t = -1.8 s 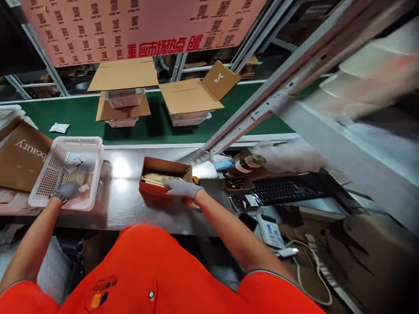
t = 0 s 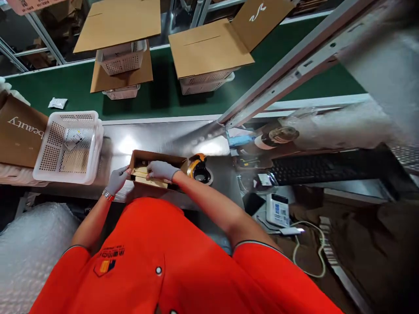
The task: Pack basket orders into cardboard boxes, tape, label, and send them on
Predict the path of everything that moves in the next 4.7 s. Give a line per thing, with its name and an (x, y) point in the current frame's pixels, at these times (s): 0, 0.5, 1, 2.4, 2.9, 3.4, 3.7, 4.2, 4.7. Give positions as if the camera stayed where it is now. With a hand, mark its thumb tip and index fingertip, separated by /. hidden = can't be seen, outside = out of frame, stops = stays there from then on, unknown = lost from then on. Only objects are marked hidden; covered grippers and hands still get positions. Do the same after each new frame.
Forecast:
cream product packets: (145, 176) (155, 181) (154, 170) stops
left hand: (130, 169)/(133, 168) (148, 183)/(140, 176) (147, 191)/(141, 174) (153, 181)/(140, 174) (149, 173)/(136, 156) (133, 182)/(133, 182) (134, 185)/(134, 186) (141, 189)/(141, 185) (139, 176)/(138, 178)
right hand: (147, 178)/(149, 176) (147, 178)/(148, 176) (184, 173)/(188, 155) (169, 181)/(170, 170) (171, 181)/(171, 174) (168, 191)/(174, 174) (171, 189)/(174, 175) (173, 190)/(175, 177) unknown

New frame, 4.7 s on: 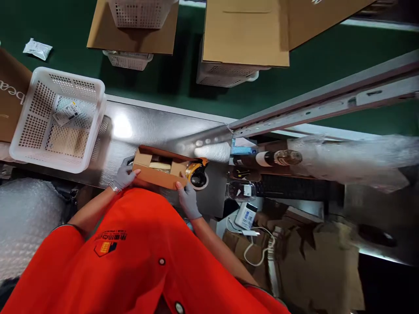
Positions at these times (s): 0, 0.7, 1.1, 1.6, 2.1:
small brown cardboard box: (161, 169) (160, 165) (152, 166) (152, 167) (155, 171)
left hand: (139, 169)/(136, 170) (146, 164)/(140, 158) (145, 164)/(140, 157) (154, 185)/(157, 165) (151, 183)/(159, 169)

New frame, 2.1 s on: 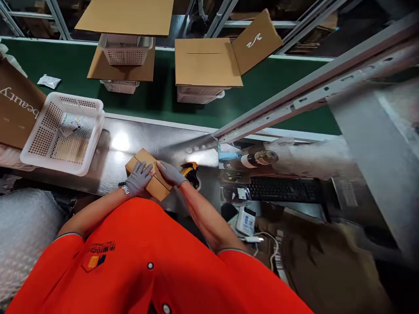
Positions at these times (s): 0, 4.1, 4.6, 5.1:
small brown cardboard box: (150, 174) (141, 177) (145, 176) (149, 175)
yellow tape dispenser: (191, 174) (150, 174) (152, 174) hidden

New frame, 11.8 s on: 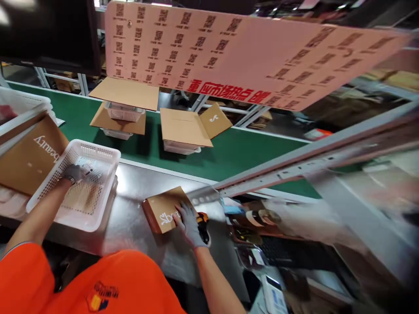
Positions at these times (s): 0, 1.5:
small brown cardboard box: (168, 210) (179, 210)
white shipping label: (86, 170) (179, 236)
left hand: (87, 175)/(81, 173) (179, 252)/(176, 252)

